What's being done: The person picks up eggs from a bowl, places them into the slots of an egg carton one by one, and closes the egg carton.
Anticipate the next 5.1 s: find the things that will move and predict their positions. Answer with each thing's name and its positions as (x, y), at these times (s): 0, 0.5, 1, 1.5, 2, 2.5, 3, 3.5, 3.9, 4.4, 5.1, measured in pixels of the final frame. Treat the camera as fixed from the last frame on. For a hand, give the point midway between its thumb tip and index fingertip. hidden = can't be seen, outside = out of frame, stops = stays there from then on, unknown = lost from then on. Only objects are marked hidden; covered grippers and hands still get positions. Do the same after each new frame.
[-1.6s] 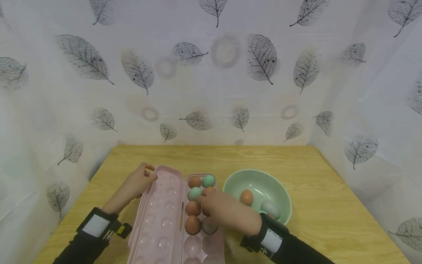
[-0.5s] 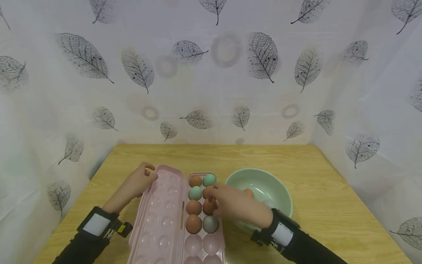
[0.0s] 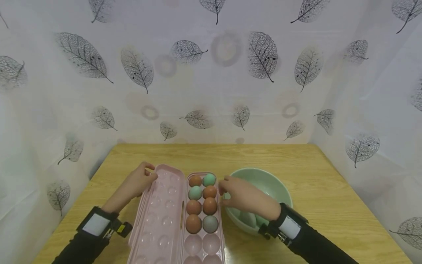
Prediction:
brown egg: (247, 197) (247, 197) (247, 197) (247, 197) (251, 204) (253, 205) (253, 205) (252, 206) (252, 207) (250, 205) (242, 198)
right hand: (222, 199) (231, 194) (237, 192) (240, 193) (248, 198) (251, 202) (249, 204) (248, 205) (249, 205) (246, 202) (240, 195)

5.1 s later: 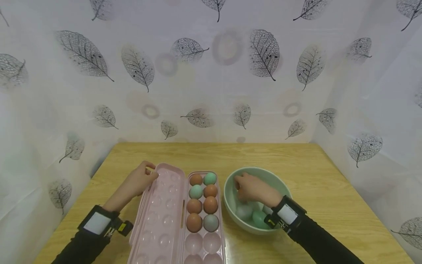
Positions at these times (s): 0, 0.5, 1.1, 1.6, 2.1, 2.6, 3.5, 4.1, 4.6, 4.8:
brown egg: (243, 198) (242, 197) (240, 192) (238, 188) (235, 188) (233, 189) (223, 193) (211, 204) (199, 215) (194, 220)
right hand: (241, 194) (240, 193) (239, 190) (238, 189) (234, 190) (231, 191) (221, 194) (208, 206) (199, 215) (193, 220)

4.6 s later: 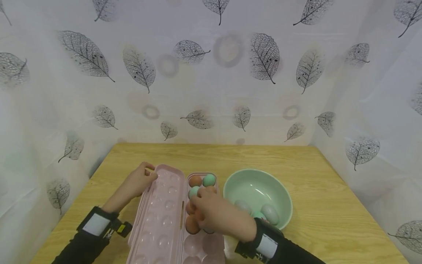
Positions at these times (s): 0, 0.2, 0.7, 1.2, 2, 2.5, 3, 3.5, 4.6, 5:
brown egg: (199, 216) (194, 221) (187, 232) (187, 236) (188, 246) (188, 247) (187, 247) (188, 246) (192, 243) (192, 243)
right hand: (199, 216) (193, 221) (186, 232) (186, 238) (186, 253) (185, 251) (184, 253) (185, 249) (188, 221) (197, 216)

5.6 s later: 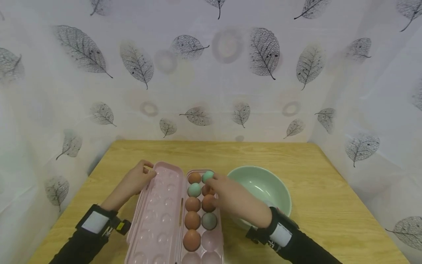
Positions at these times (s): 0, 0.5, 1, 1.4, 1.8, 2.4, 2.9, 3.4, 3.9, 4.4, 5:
right hand: (208, 197) (225, 194) (234, 187) (235, 187) (235, 190) (236, 195) (239, 201) (240, 204) stops

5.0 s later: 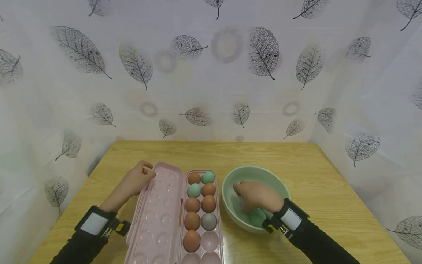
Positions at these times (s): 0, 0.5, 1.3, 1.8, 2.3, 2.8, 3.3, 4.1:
pale gray egg: (241, 205) (240, 204) (239, 201) (237, 198) (236, 193) (236, 193) (232, 195) (221, 201)
right hand: (243, 204) (242, 205) (240, 203) (238, 201) (237, 195) (237, 195) (232, 198) (219, 203)

